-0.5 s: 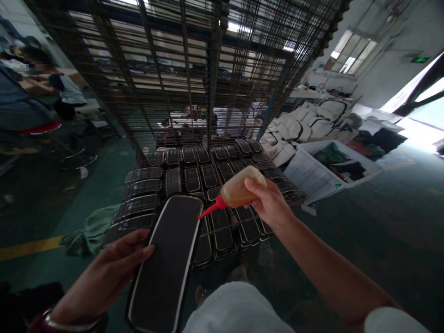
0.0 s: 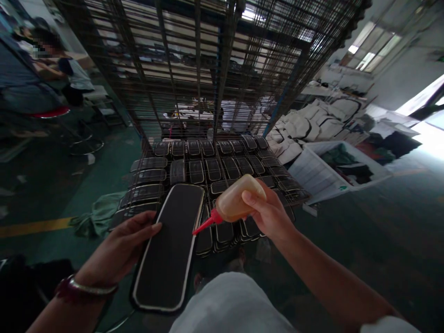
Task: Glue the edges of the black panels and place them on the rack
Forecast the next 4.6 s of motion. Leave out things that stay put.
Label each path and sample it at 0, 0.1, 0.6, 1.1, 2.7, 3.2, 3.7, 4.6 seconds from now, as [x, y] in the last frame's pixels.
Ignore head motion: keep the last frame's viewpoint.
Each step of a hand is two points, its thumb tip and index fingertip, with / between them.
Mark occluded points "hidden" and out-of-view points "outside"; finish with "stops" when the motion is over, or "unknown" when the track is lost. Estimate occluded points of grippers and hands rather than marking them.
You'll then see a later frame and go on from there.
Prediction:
glue squeeze bottle with red nozzle: [236, 201] [234, 205] [227, 223] [235, 203] [197, 228] [219, 227] [232, 211] [255, 183]
black panel with white edging: [170, 245] [170, 243] [168, 231] [164, 217] [185, 202] [189, 220] [169, 234] [174, 254]
left hand: [168, 232]/[163, 216] [168, 229]/[164, 215] [161, 218]/[157, 209] [150, 219]/[144, 212] [194, 212]/[198, 205] [159, 226]/[166, 224] [169, 231]/[172, 218] [169, 247]/[176, 228]
right hand: [243, 193]/[241, 187] [241, 197]/[239, 189] [235, 219]/[234, 201] [242, 199]/[244, 190] [215, 216]/[205, 213] [229, 208]/[215, 209] unknown

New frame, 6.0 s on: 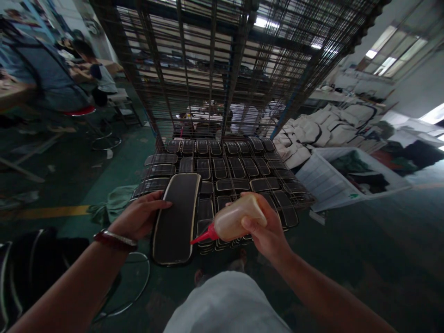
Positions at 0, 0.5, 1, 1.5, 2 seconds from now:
glue squeeze bottle with red nozzle: [234, 220] [221, 222] [221, 190] [223, 190] [231, 202]
black panel with white edging: [177, 217] [173, 212] [192, 221] [184, 216] [202, 211]
left hand: [178, 207]/[178, 196] [168, 207]/[165, 199] [185, 216]/[188, 201] [178, 211]/[182, 196] [195, 205]/[198, 197]
right hand: [242, 219]/[244, 198] [233, 209]/[227, 210] [225, 185]/[230, 179] [225, 189]/[230, 175] [237, 190]/[227, 194]

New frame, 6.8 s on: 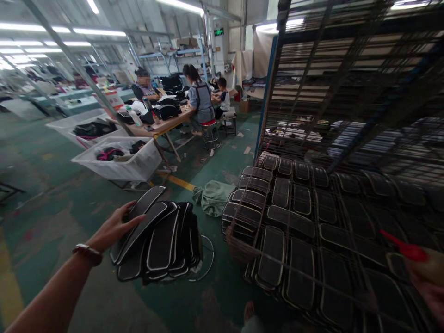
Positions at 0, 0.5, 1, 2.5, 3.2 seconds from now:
black panel with white edging: [144, 204] [270, 276] [309, 298] [298, 277] [330, 279]
left hand: [147, 213]/[137, 204] [270, 251]/[265, 245] [311, 270]/[305, 259] [294, 247]/[283, 226] [341, 264]/[309, 236]

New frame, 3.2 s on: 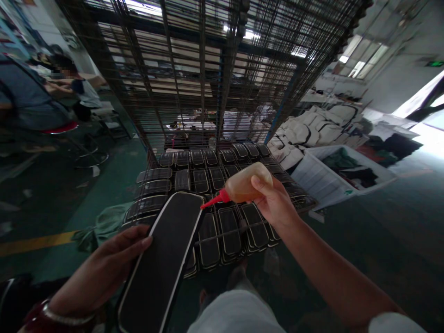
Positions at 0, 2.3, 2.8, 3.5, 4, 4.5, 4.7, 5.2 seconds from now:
glue squeeze bottle with red nozzle: [243, 185] [232, 223] [200, 249] [213, 239] [231, 232] [265, 183] [265, 187] [264, 189]
black panel with white edging: [163, 259] [159, 230] [161, 210] [176, 231] [174, 244] [176, 266] [176, 265] [180, 264]
left hand: [158, 244]/[154, 230] [145, 234]/[140, 220] [163, 224]/[153, 228] [153, 250]/[155, 243] [175, 242]/[176, 226] [169, 263]/[181, 238] [171, 261]/[180, 238] [180, 256]/[183, 236]
right hand: [252, 177]/[252, 175] [240, 229]/[246, 199] [214, 232]/[204, 227] [223, 220]/[208, 219] [241, 212]/[226, 212] [278, 181]/[270, 156] [277, 183]/[269, 162] [276, 184]/[272, 176]

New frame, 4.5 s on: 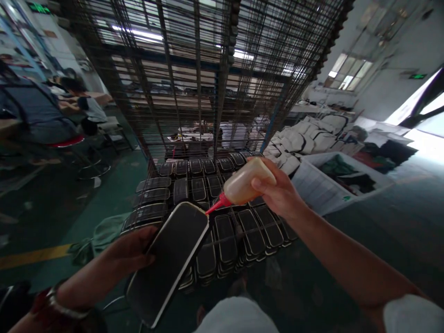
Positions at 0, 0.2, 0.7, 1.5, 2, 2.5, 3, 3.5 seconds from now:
glue squeeze bottle with red nozzle: [244, 184] [245, 188] [247, 191] [228, 230] [222, 241] [216, 200] [215, 204] [241, 202]
black panel with white edging: [169, 262] [168, 260] [172, 259] [170, 251] [164, 241] [178, 242] [179, 238] [181, 224]
left hand: [163, 258]/[175, 237] [164, 256]/[174, 237] [171, 251]/[176, 234] [171, 241]/[174, 223] [160, 233]/[165, 220] [172, 240]/[173, 223] [174, 239]/[176, 222] [175, 225]/[174, 216]
right hand: [252, 181]/[250, 162] [252, 183]/[250, 167] [255, 185]/[255, 180] [235, 226]/[235, 207] [229, 240]/[229, 215] [222, 194]/[224, 192] [220, 201]/[221, 188] [245, 194]/[240, 195]

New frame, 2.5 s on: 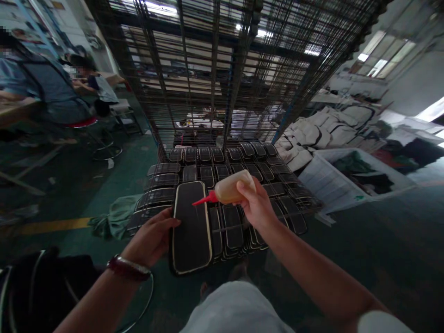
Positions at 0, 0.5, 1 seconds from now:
glue squeeze bottle with red nozzle: [231, 189] [230, 193] [255, 193]
black panel with white edging: [191, 227] [192, 224] [192, 210]
left hand: [185, 225]/[186, 209] [188, 224]/[189, 207] [186, 210]/[185, 201]
right hand: [238, 183]/[239, 181] [236, 190]/[237, 177] [260, 185]/[253, 186]

